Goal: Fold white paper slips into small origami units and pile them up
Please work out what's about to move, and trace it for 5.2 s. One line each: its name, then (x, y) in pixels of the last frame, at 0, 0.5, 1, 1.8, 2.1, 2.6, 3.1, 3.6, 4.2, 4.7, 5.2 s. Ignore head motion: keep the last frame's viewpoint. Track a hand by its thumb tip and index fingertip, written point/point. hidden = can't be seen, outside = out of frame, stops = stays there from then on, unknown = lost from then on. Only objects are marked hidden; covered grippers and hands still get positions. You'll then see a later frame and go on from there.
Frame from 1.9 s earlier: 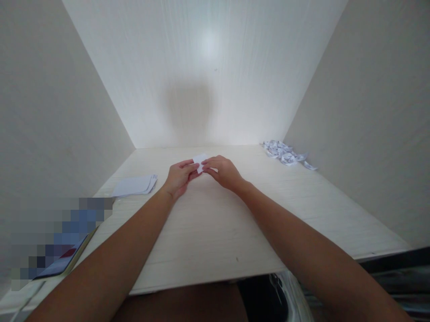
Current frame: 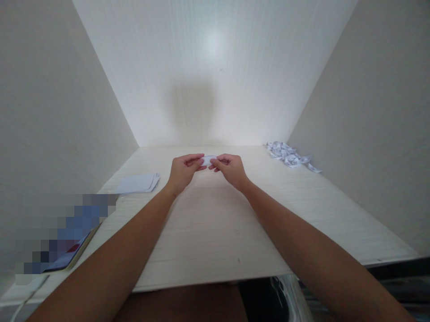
small folded white paper slip: (208, 161) (208, 161) (208, 162) (208, 161) (208, 162) (207, 162) (207, 162) (208, 163) (208, 165) (210, 171) (211, 169)
left hand: (208, 159)/(204, 155) (208, 158)/(204, 155) (210, 159)/(205, 156) (209, 160)/(204, 157) (209, 160)/(203, 156) (208, 160)/(202, 155) (208, 159)/(203, 155) (209, 160)/(204, 159) (207, 163)/(205, 161) (207, 168)/(209, 168) (210, 168)/(208, 159)
right hand: (209, 159)/(212, 163) (209, 158)/(214, 153) (208, 160)/(209, 158) (210, 160)/(210, 157) (209, 160)/(209, 157) (209, 160)/(209, 157) (209, 159)/(209, 157) (209, 159)/(209, 158) (210, 161)/(208, 162) (212, 166)/(211, 171) (217, 165)/(213, 169)

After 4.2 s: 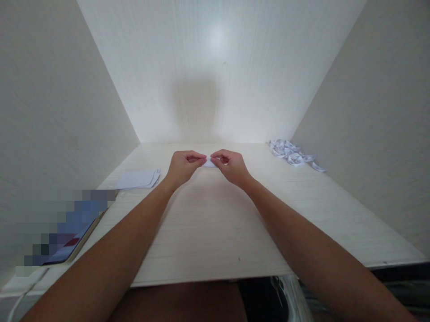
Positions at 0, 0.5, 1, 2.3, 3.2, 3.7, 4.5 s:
left hand: (209, 159)/(206, 158) (209, 165)/(211, 164) (211, 165)/(209, 156) (210, 162)/(207, 152) (205, 157)/(205, 146) stops
right hand: (211, 158)/(209, 159) (214, 163)/(212, 168) (218, 162)/(214, 166) (218, 157)/(217, 160) stops

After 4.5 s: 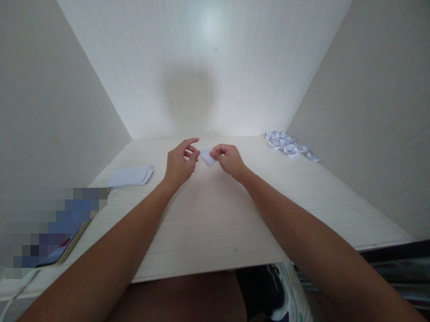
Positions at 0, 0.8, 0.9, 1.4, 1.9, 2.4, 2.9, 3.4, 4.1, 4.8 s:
left hand: (199, 152)/(199, 139) (201, 154)/(196, 137) (202, 155)/(195, 135) (202, 156)/(198, 137) (203, 158)/(197, 136) (203, 159)/(195, 134) (204, 161)/(199, 138) (207, 162)/(200, 142) (206, 156)/(198, 142) (207, 158)/(200, 145)

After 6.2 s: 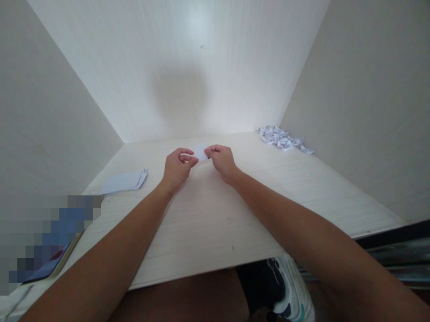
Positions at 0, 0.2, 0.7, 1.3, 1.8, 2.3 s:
small folded white paper slip: (201, 153) (201, 154) (199, 156) (197, 157) (200, 165) (192, 210)
left hand: (201, 159)/(194, 154) (201, 159)/(195, 151) (201, 152)/(195, 147) (197, 152)/(195, 148) (201, 162)/(196, 154) (191, 207)/(188, 198)
right hand: (205, 149)/(205, 153) (205, 150)/(205, 154) (196, 154)/(198, 156) (197, 156)/(200, 155) (202, 161)/(202, 155) (195, 206)/(195, 201)

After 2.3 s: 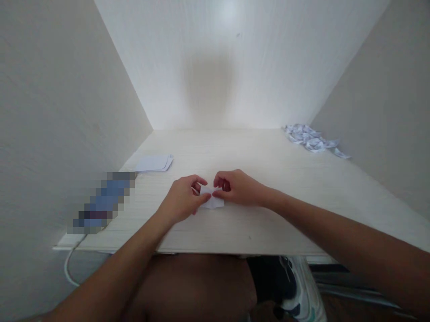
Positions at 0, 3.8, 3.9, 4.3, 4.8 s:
right hand: (215, 194)/(215, 190) (219, 197)/(217, 198) (219, 198)/(217, 198) (218, 204)/(211, 198) (214, 204)/(210, 197)

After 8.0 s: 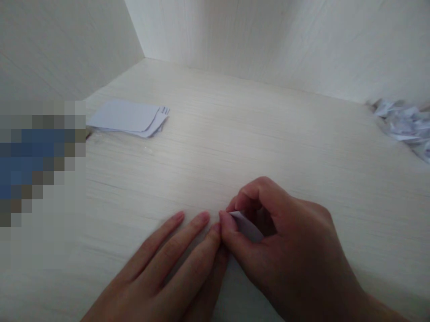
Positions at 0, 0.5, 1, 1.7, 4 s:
small folded white paper slip: (235, 237) (229, 244) (232, 244) (231, 246) (227, 243)
left hand: (203, 284)/(231, 251) (200, 274)/(228, 243) (193, 275)/(229, 246) (195, 277)/(229, 251) unknown
right hand: (234, 212)/(236, 219) (247, 240)/(242, 262) unknown

